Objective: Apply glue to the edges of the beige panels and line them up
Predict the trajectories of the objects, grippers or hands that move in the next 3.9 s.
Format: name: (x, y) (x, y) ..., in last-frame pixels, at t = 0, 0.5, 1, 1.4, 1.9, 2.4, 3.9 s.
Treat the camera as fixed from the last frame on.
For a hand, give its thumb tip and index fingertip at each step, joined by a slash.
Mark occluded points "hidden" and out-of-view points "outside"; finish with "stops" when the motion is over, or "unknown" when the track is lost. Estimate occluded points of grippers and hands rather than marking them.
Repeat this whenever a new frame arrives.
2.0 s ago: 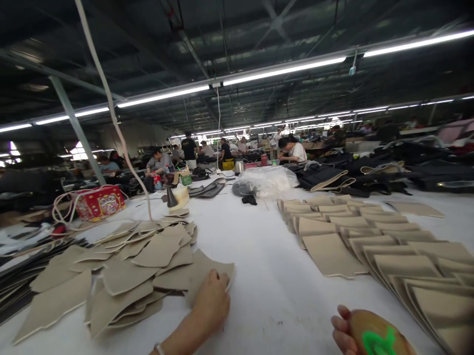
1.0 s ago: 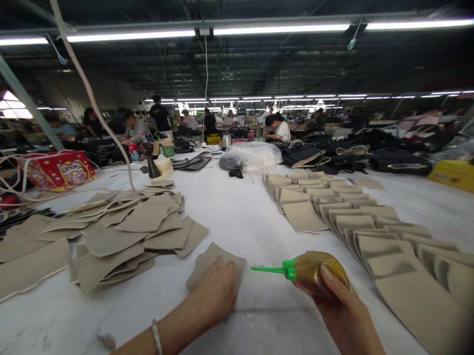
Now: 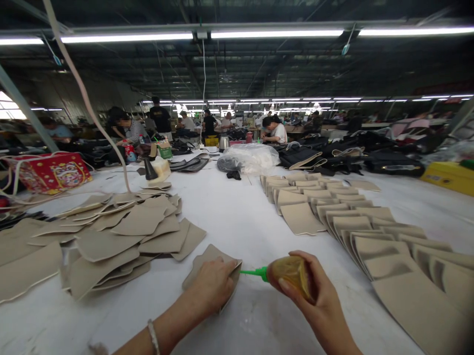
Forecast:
glue bottle with green nozzle: (287, 275) (277, 273) (281, 264) (282, 267) (276, 287) (276, 296) (274, 297)
right hand: (281, 277)/(292, 257) (266, 275)/(276, 254) (275, 267)/(283, 252) (277, 267)/(285, 254) (272, 282)/(276, 268) (272, 294)/(277, 276) (271, 293)/(276, 278)

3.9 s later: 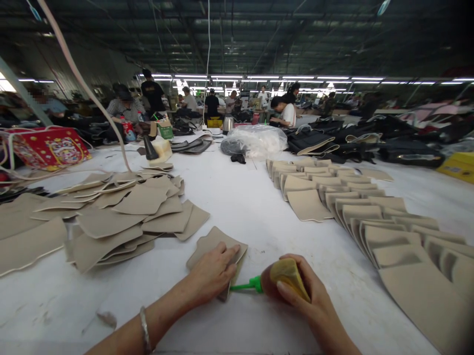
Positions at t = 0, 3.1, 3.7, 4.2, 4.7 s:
glue bottle with green nozzle: (282, 281) hidden hidden (325, 275) (317, 276)
beige panel: (216, 257) (314, 209) stops
beige panel: (196, 220) (193, 211) (206, 253) (206, 258) (204, 254)
left hand: (234, 262)/(241, 247) (203, 222)/(198, 211) (217, 263)/(218, 255) (210, 284)/(217, 268) (214, 272)/(218, 267)

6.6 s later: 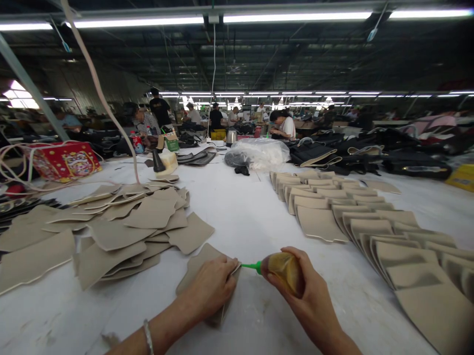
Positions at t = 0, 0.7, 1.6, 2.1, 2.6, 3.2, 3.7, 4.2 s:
glue bottle with green nozzle: (281, 270) (284, 268) (277, 304) (284, 291) (279, 299) (286, 276) (286, 281) (282, 311)
left hand: (231, 277)/(243, 271) (231, 275)/(242, 265) (231, 277)/(239, 263) stops
right hand: (273, 274)/(283, 254) (277, 269)/(285, 256) (275, 300)/(278, 280) (279, 297)/(283, 274) (278, 298)/(281, 273) (280, 279)/(288, 257) (280, 280)/(288, 263) (280, 316)/(285, 290)

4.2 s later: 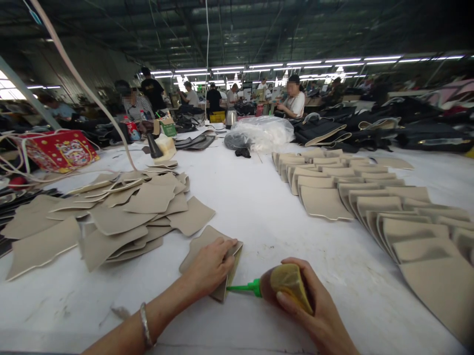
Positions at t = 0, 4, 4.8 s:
glue bottle with green nozzle: (283, 286) (303, 256) (271, 242)
beige panel: (211, 259) (325, 206) (325, 206)
beige panel: (193, 216) (207, 245) (206, 245)
left hand: (230, 255)/(240, 242) (224, 262)/(226, 253) (221, 251)/(234, 238)
right hand: (281, 291)/(286, 266) (306, 254)/(310, 239) (261, 245)/(272, 225)

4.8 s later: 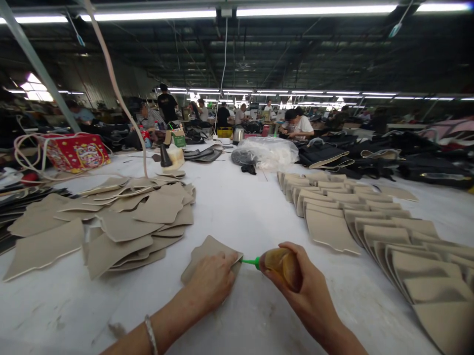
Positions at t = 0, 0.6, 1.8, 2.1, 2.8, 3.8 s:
glue bottle with green nozzle: (280, 266) (285, 257) (279, 286) (278, 287) (283, 282) (276, 295)
right hand: (270, 268)/(280, 247) (276, 260)/(285, 246) (276, 284)/(279, 267) (277, 287)/(278, 269) (280, 282)/(283, 263) (276, 291)/(280, 269)

